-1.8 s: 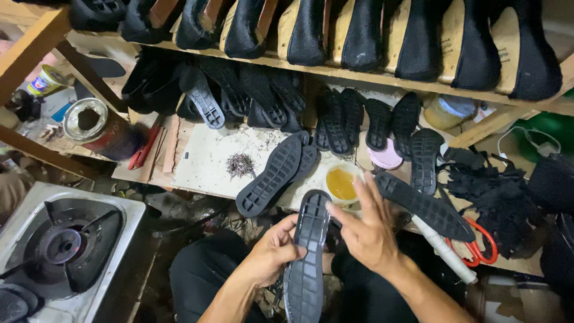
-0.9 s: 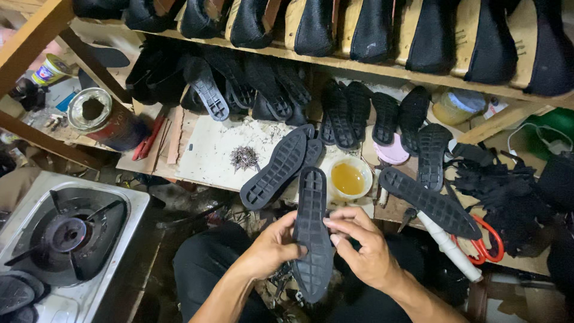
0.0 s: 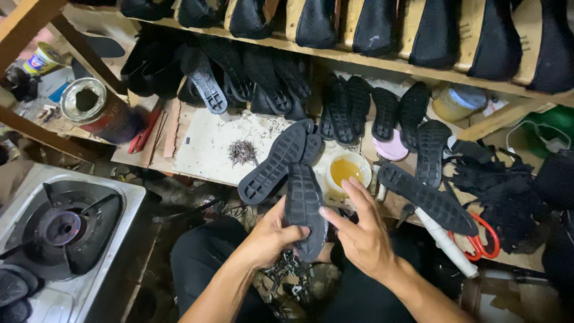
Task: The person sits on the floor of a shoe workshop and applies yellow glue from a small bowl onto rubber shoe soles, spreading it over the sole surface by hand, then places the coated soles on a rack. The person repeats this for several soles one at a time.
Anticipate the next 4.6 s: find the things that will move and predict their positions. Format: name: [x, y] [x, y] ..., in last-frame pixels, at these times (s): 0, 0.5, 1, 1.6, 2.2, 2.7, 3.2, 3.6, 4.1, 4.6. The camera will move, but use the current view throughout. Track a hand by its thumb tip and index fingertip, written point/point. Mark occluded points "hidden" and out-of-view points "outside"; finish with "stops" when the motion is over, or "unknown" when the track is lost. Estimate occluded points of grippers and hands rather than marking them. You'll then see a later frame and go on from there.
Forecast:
black rubber shoe sole: [304, 212] [300, 194] [298, 195] [284, 258] [289, 253] [296, 245] [282, 210] [260, 195] [220, 83] outside
left hand: [304, 232]/[310, 196] [309, 208]/[304, 179] [317, 237]/[305, 198] [249, 229]/[296, 215] [239, 226]/[300, 210] [245, 211]/[312, 196] [229, 186]/[281, 159] [208, 204]/[224, 160] [171, 237]/[186, 214] [184, 223]/[186, 206]
right hand: [342, 225]/[324, 216] [346, 228]/[325, 222] [335, 228]/[339, 188] [326, 199]/[327, 175] [347, 212]/[339, 196] [328, 220]/[319, 196] [292, 278]/[283, 249] [285, 254]/[295, 205] [251, 116]/[259, 30] outside

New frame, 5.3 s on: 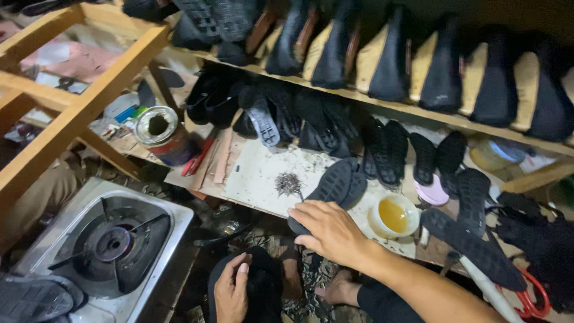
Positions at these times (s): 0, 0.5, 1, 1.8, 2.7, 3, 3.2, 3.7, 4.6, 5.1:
black rubber shoe sole: [325, 193] [298, 257] [303, 289] [343, 293] [336, 270] [345, 271] [334, 258] [333, 248] [327, 220] [341, 295]
left hand: [244, 264]/[245, 253] [290, 257]/[303, 252] [304, 274]/[310, 267] [344, 280]/[353, 269] [338, 276]/[347, 256] [348, 279]/[358, 258] [339, 260]/[342, 242] [338, 256]/[342, 233] [352, 240]/[341, 213] [325, 275]/[345, 268]
right hand: [298, 241]/[291, 210] [344, 302]/[337, 280] [386, 241]/[394, 226] [384, 267]/[366, 258] [373, 285]/[360, 268] [377, 273]/[363, 256] [373, 300]/[368, 286] [368, 293]/[358, 282] [372, 281]/[359, 270] [395, 266]/[397, 222]

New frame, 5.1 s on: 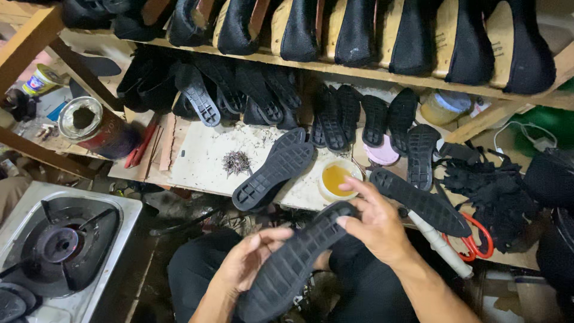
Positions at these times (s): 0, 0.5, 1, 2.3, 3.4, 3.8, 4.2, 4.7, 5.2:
black rubber shoe sole: [294, 260] [299, 250] [300, 251] [293, 248] [291, 220] [282, 206] [286, 212] [276, 268] [267, 262]
left hand: [273, 243]/[296, 233] [297, 252]/[300, 229] [297, 243]/[304, 216] [291, 250]/[295, 226] [287, 239]/[290, 195] [285, 224]/[277, 182] [297, 262]/[292, 215] [247, 240]/[293, 225] [227, 235]/[286, 214]
right hand: [341, 224]/[344, 182] [333, 208]/[340, 180] [324, 240]/[311, 224] [334, 209]/[338, 182] [326, 243]/[308, 235] [322, 241]/[305, 234] [322, 239]/[322, 196] [318, 227]/[310, 199] [296, 265]/[290, 242]

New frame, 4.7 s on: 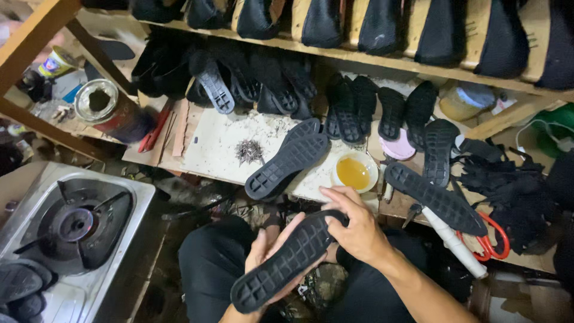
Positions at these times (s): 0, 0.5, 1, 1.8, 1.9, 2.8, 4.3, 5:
black rubber shoe sole: [287, 260] [278, 254] [287, 255] [285, 207] [274, 204] outside outside outside
left hand: [259, 231]/[305, 217] [240, 225]/[299, 206] [244, 229]/[295, 217] [229, 203]/[274, 168] [221, 202]/[258, 165] [195, 232]/[197, 210] [211, 228]/[210, 216] [222, 226]/[221, 212]
right hand: [331, 221]/[323, 192] [308, 258]/[302, 235] [348, 196]/[357, 185] [294, 271]/[285, 238] [290, 274]/[285, 240] [253, 11]/outside outside [341, 196]/[336, 174]

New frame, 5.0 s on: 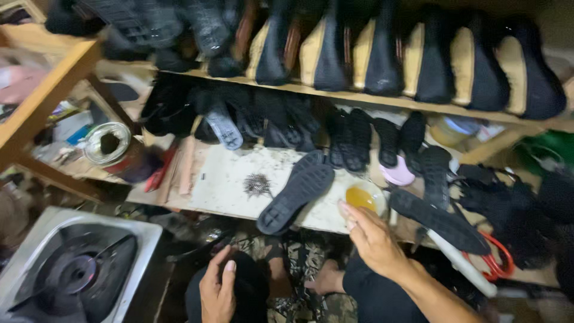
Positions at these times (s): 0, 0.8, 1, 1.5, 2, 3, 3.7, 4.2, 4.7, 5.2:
black rubber shoe sole: [439, 222] [441, 216] [394, 261] [310, 277] [328, 283] [334, 253] [323, 241] [303, 216] [311, 257] [323, 268]
left hand: [230, 262]/[228, 247] [294, 281]/[301, 268] [300, 271]/[321, 254] [300, 274]/[306, 268] [313, 265]/[324, 249] [326, 274]/[327, 245] [313, 271]/[319, 230] [306, 242]/[301, 210] [308, 271]/[319, 248] [318, 272]/[317, 244]
right hand: [351, 224]/[344, 203] [416, 221]/[426, 188] [371, 279]/[375, 269] [350, 238]/[354, 211] [350, 283]/[338, 264] [345, 280]/[340, 252] [347, 262]/[334, 256] [347, 261]/[332, 257] [363, 246]/[366, 204] [346, 219]/[349, 190]

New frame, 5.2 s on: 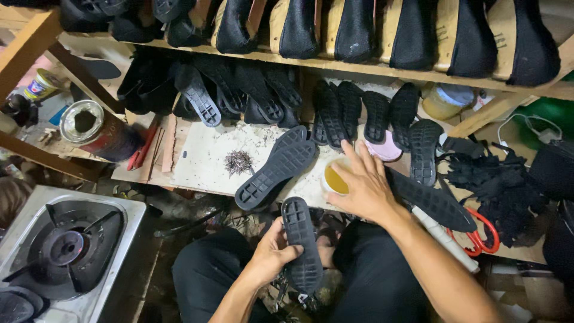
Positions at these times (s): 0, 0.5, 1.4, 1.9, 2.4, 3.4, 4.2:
black rubber shoe sole: [301, 245] [296, 253] [303, 238] [291, 227] [289, 212] [291, 267] [292, 246]
left hand: [301, 249]/[302, 222] [294, 247]/[302, 211] [302, 245]/[304, 214] [290, 242]/[293, 205] [292, 234]/[287, 189] [246, 231]/[299, 222] [241, 214]/[299, 201]
right hand: [330, 197]/[335, 167] [332, 230]/[323, 212] [324, 250]/[318, 224] [326, 247]/[310, 244] [334, 233]/[318, 232] [324, 199]/[326, 178] [299, 288]/[286, 267]

